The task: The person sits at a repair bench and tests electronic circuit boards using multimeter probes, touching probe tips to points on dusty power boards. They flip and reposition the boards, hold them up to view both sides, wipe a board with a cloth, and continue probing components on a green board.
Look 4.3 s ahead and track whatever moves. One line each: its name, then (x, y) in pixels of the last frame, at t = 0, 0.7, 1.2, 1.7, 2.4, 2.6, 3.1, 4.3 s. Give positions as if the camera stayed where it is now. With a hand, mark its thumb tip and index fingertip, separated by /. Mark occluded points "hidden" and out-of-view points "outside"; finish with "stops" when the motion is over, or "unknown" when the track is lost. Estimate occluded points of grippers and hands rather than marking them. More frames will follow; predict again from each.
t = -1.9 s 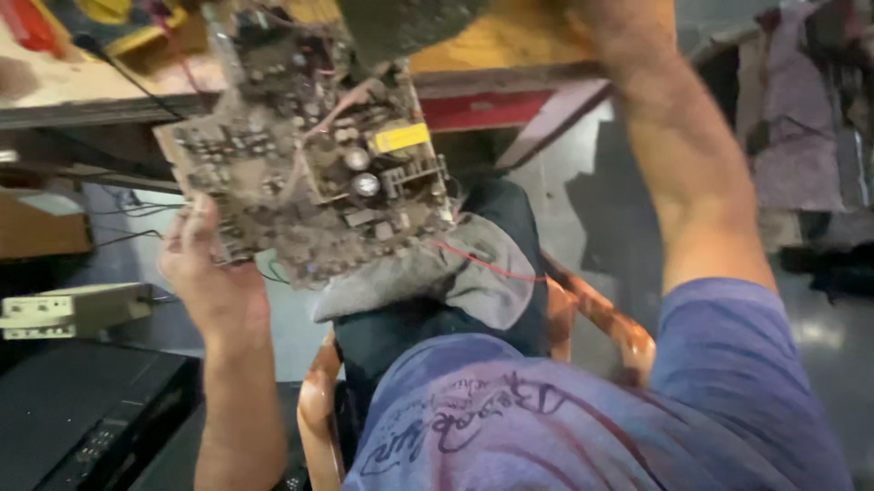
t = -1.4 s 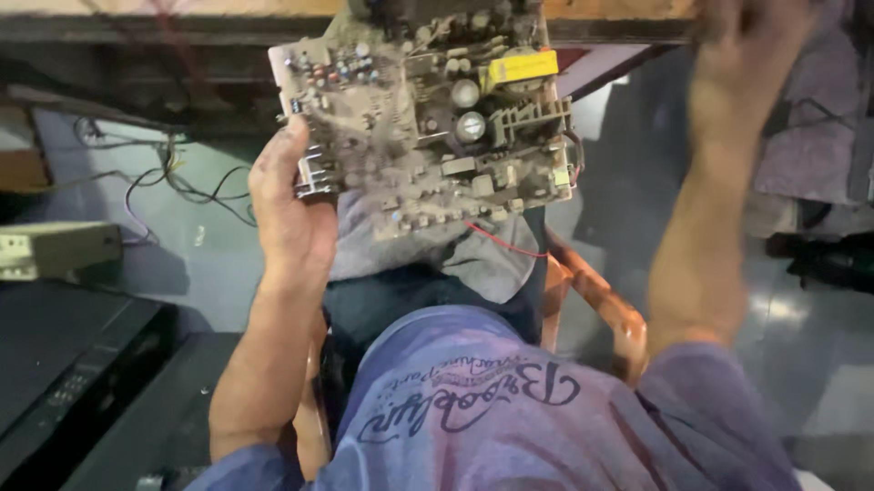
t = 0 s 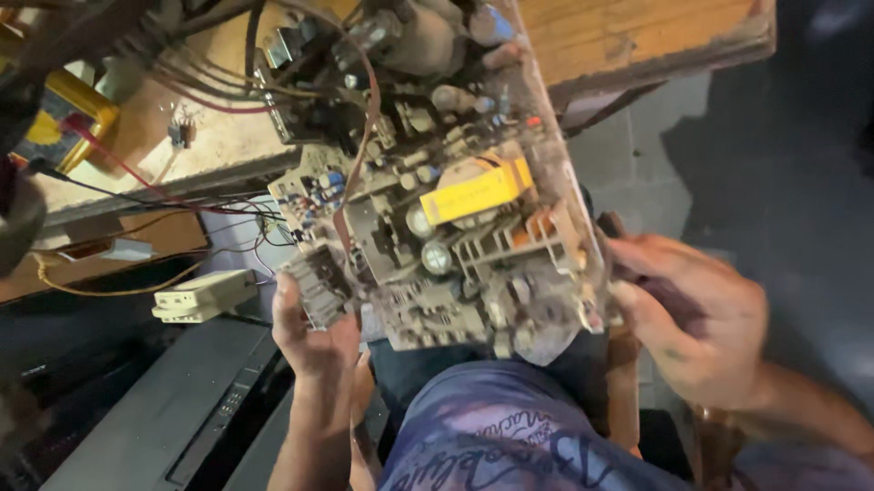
dusty circuit board with green underside: (437, 191) (402, 171) (393, 193) (411, 231) (379, 266) (403, 244) (433, 205) (390, 230)
left hand: (283, 285)/(318, 245) (298, 280)/(301, 247) (310, 254)/(316, 230) (309, 354)/(321, 308) (246, 409)/(258, 359) (295, 369)/(316, 324) (368, 315)/(372, 274) (302, 318)/(306, 282)
right hand: (626, 290)/(616, 247) (586, 222)/(565, 195) (567, 229)/(547, 193) (647, 178)/(625, 188) (798, 270)/(729, 235) (748, 265)/(701, 206) (655, 222)/(630, 184) (590, 251)/(576, 212)

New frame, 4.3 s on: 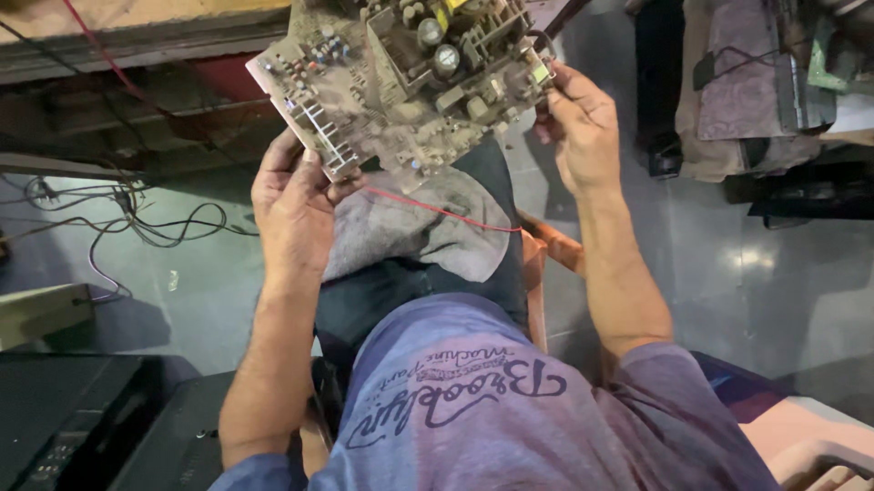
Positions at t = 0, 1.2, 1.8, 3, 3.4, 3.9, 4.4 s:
dusty circuit board with green underside: (407, 65) (407, 65) (408, 63) (411, 61) (415, 56) (437, 58) (601, 1)
left hand: (310, 156)/(311, 125) (314, 157)/(314, 124) (315, 156)/(316, 126) (318, 154)/(316, 124) (334, 153)/(331, 127) (415, 188)/(407, 159) (366, 90)/(380, 69)
right hand: (554, 92)/(543, 64) (532, 127)/(526, 65) (536, 130)/(533, 76) (531, 127)/(527, 60) (448, 198)/(451, 142) (452, 205)/(443, 126) (598, 58)/outside

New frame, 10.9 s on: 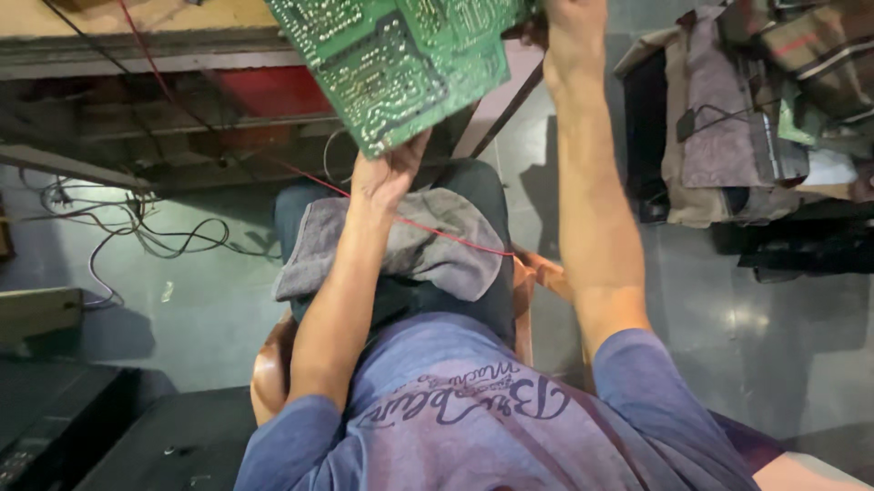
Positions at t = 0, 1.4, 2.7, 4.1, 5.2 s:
dusty circuit board with green underside: (403, 55) (495, 110) (423, 138) (427, 153) (433, 136)
left hand: (379, 112)/(392, 95) (441, 184)/(449, 149) (364, 178)/(358, 159) (342, 207)/(344, 190) (329, 212)/(344, 186)
right hand: outside (476, 168)/(469, 138) (519, 153)/(500, 152) (547, 125)/(542, 148) (580, 115)/(579, 149)

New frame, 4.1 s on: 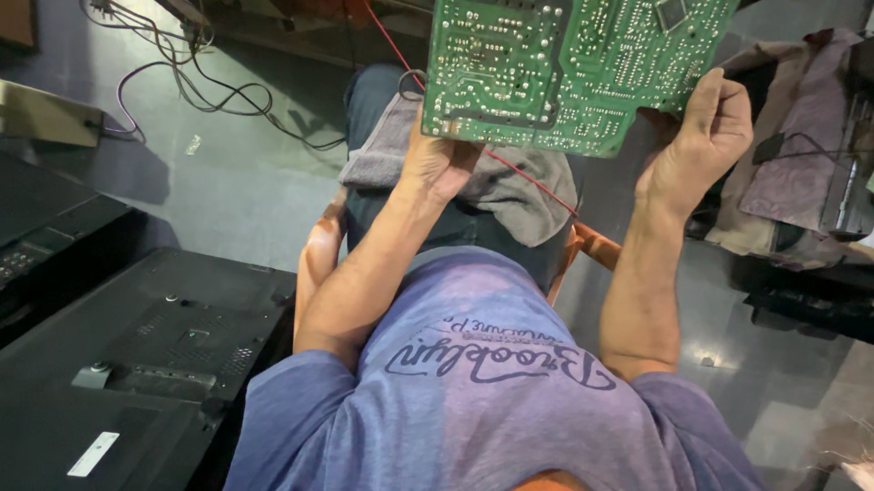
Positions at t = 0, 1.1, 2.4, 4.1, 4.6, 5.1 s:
dusty circuit board with green underside: (574, 65) (611, 41) outside hidden outside outside
left hand: (458, 97)/(462, 81) (459, 93)/(476, 72) (532, 18)/(539, 16) outside (699, 6)/outside (484, 97)/(479, 57)
right hand: (720, 73)/(697, 99) (791, 64)/(763, 104) outside unknown

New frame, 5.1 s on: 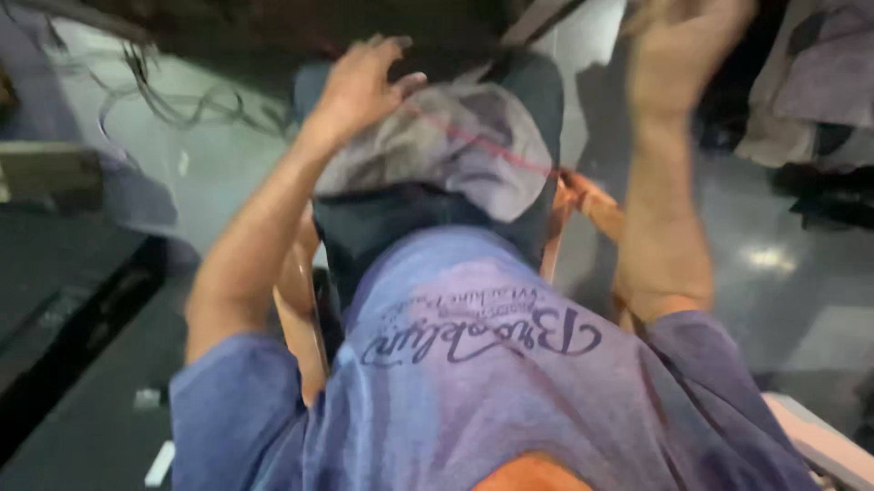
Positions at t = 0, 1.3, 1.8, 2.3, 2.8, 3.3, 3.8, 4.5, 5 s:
grey cloth: (437, 150) (453, 156) (475, 77) (290, 104) (288, 179) (281, 167) (276, 177) (289, 178) (271, 159)
left hand: (420, 76)/(407, 35) (493, 121)/(497, 124) (466, 115)/(472, 96) (239, 90)/(239, 90) (309, 215)/(286, 195) (323, 228)/(297, 193) (321, 243)/(292, 218) (327, 234)/(298, 211) (287, 206)/(263, 197)
right hand: outside (493, 95)/(496, 117) (470, 152)/(455, 123) (571, 137)/(575, 143) (623, 179)/(632, 174) (626, 185)/(637, 182) (625, 183)/(642, 188) (604, 166)/(623, 161) (608, 145)/(633, 153)

